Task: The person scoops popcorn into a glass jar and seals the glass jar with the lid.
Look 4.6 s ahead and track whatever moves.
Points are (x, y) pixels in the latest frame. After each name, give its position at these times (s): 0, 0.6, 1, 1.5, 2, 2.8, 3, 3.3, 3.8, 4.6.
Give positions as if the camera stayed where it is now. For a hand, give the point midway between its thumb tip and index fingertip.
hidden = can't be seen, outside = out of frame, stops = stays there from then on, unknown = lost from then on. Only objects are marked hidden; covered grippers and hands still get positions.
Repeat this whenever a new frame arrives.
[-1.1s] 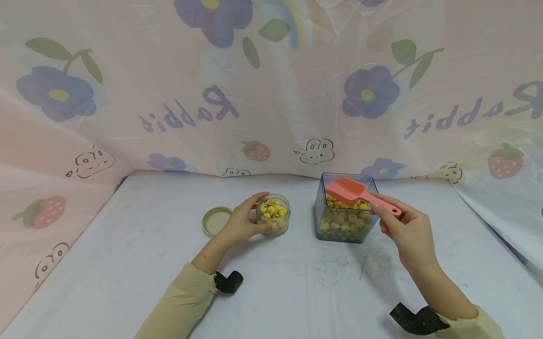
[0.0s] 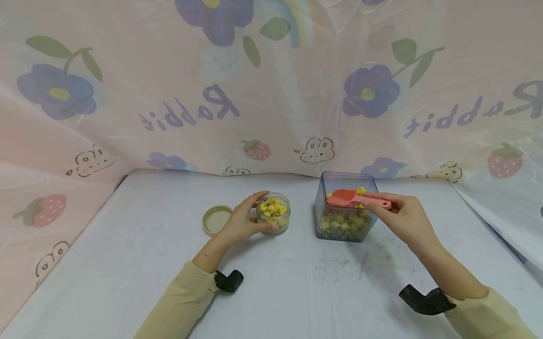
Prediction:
right hand: (369, 200) (370, 203) (380, 204) (387, 203) (377, 205) (335, 222) (330, 222) (326, 222) (318, 224) (304, 229)

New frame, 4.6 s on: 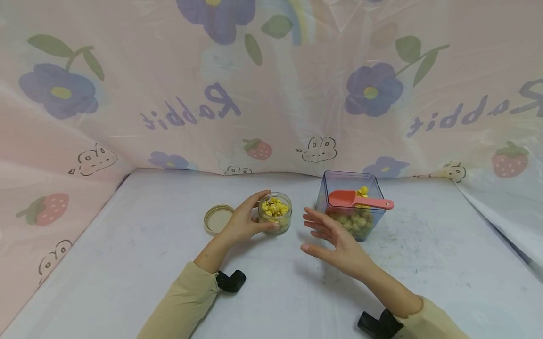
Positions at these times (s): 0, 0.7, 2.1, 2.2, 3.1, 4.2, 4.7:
left hand: (275, 209) (276, 209) (276, 209) (276, 209) (275, 209) (256, 208) (232, 207)
right hand: (306, 228) (295, 224) (289, 212) (288, 211) (285, 209) unknown

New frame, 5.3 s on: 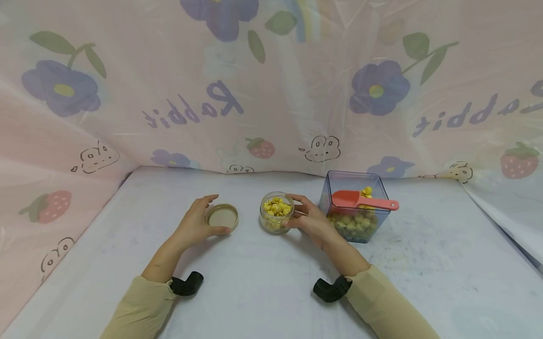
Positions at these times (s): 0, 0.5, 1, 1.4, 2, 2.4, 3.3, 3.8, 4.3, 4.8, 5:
beige jar lid: (221, 218) (222, 219) (222, 219) (224, 217) (234, 207) (238, 206) (241, 203) (243, 200) (246, 197) (248, 197) (251, 196)
left hand: (224, 213) (221, 217) (221, 220) (223, 217) (234, 208) (239, 206) (242, 204) (247, 201) (248, 197) (252, 198) (255, 196)

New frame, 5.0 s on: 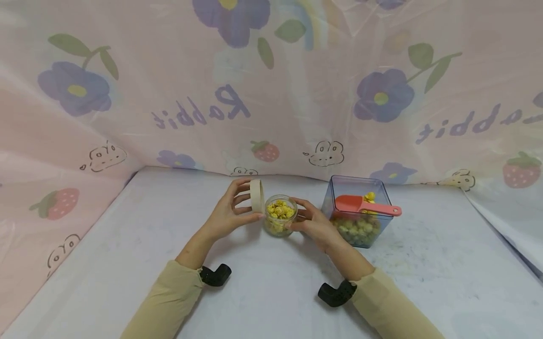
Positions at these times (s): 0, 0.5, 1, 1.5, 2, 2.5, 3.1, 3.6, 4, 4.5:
beige jar lid: (257, 197) (266, 196) (273, 200) (277, 202) (280, 204) stops
left hand: (259, 198) (269, 197) (274, 201) (279, 202) (281, 205) (282, 207) (282, 207) (281, 207) (279, 208) (279, 214)

